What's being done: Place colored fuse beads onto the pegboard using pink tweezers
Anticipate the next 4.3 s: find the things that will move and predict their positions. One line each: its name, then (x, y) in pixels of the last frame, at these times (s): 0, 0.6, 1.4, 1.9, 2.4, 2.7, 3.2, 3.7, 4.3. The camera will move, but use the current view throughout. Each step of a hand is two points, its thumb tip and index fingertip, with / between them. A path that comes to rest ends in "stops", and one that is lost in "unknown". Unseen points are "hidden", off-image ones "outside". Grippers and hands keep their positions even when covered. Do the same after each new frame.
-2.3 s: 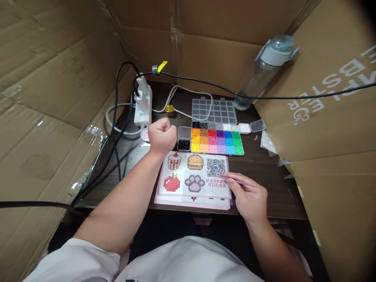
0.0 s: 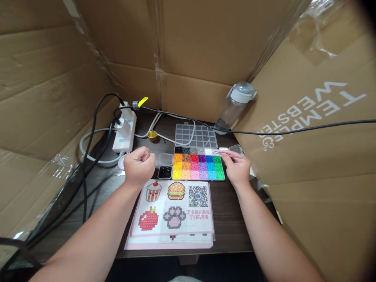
pink tweezers: (229, 156) (217, 151) (216, 153) (224, 153) (228, 199) (226, 217) (225, 215) (225, 215) (220, 216)
right hand: (222, 153)/(220, 152) (211, 150)/(209, 150) (210, 150)/(208, 152) (218, 151)/(215, 152) (219, 196)/(217, 194) (214, 214)/(211, 210) (214, 213)/(211, 210) (214, 213)/(210, 210) (208, 215)/(203, 212)

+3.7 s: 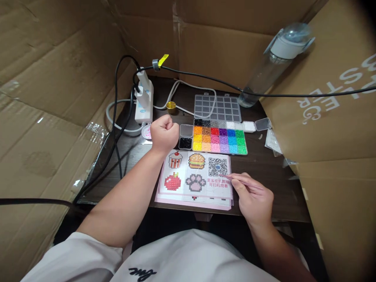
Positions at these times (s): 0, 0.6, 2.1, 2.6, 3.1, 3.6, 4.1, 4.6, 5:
pink tweezers: (245, 183) (240, 182) (240, 184) (242, 185) (240, 183) (240, 184) (241, 183) (277, 129) (241, 121)
left hand: (174, 129)/(164, 132) (175, 129)/(164, 132) (175, 129)/(164, 132) (175, 129)/(164, 132) (175, 129)/(164, 132) (174, 128)/(164, 132) (177, 119)/(163, 131) (176, 116)/(161, 129) (174, 113)/(165, 131)
right hand: (233, 180)/(230, 177) (227, 181)/(223, 178) (227, 181)/(223, 179) (229, 183)/(225, 180) (228, 183)/(224, 180) (228, 183)/(224, 180) (229, 180)/(226, 177) (266, 127)/(261, 124) (235, 120)/(232, 120)

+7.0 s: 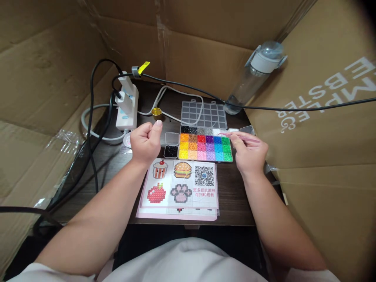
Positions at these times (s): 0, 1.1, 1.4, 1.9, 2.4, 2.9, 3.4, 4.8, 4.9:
pink tweezers: (239, 138) (226, 195) (224, 195) (224, 196) (262, 144) (243, 132) (235, 131) (225, 136) (225, 136)
right hand: (231, 134)/(229, 133) (215, 192)/(210, 190) (213, 191)/(209, 189) (213, 192)/(209, 189) (250, 139)/(246, 137) (237, 129)/(234, 129) (229, 128)/(227, 128) (220, 134)/(218, 134) (220, 134)/(217, 134)

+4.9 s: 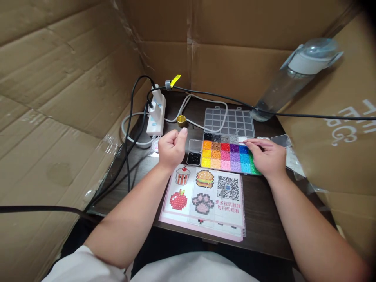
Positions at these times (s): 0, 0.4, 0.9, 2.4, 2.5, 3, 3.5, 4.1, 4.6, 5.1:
pink tweezers: (254, 144) (255, 144) (254, 141) (274, 145) (279, 156) (254, 213) (250, 211) (251, 211) (249, 211) (281, 163)
right hand: (248, 142)/(244, 142) (249, 142)/(245, 141) (250, 139)/(246, 139) (264, 141)/(260, 141) (268, 152)/(262, 150) (242, 209)/(236, 205) (238, 206)/(233, 203) (239, 206)/(234, 203) (239, 205)/(233, 203) (270, 159)/(263, 156)

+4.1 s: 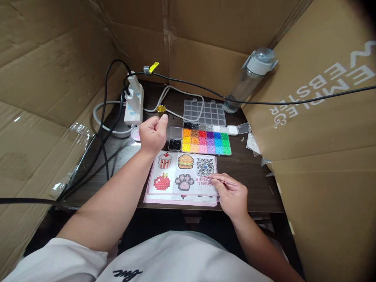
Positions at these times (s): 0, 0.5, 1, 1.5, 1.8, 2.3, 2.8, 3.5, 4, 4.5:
pink tweezers: (222, 181) (220, 181) (241, 142) (224, 125) (223, 126) (223, 126) (227, 126) (226, 178) (223, 184) (222, 183)
right hand: (213, 179)/(209, 178) (213, 179)/(208, 178) (233, 139)/(229, 138) (218, 125)/(216, 126) (217, 125)/(214, 126) (217, 125)/(214, 126) (220, 123)/(217, 125) (215, 178)/(211, 176) (213, 182)/(209, 180) (213, 181)/(208, 178)

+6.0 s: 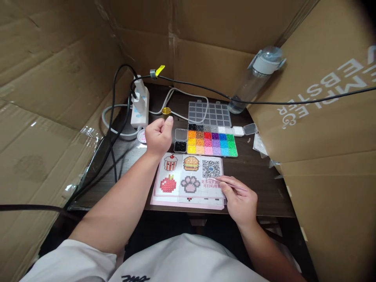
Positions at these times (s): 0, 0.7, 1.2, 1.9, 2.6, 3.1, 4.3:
pink tweezers: (231, 185) (235, 182) (235, 182) (242, 123) (229, 128) (230, 127) (226, 128)
left hand: (172, 118)/(160, 135) (164, 117)/(159, 136) (171, 121)/(160, 137) (166, 125)/(155, 134) (169, 125)/(157, 134) stops
right hand: (222, 182)/(218, 180) (224, 182)/(220, 177) (224, 181)/(220, 178) (236, 120)/(233, 121) (224, 126)/(221, 128) (225, 125)/(222, 126) (220, 126)/(217, 127)

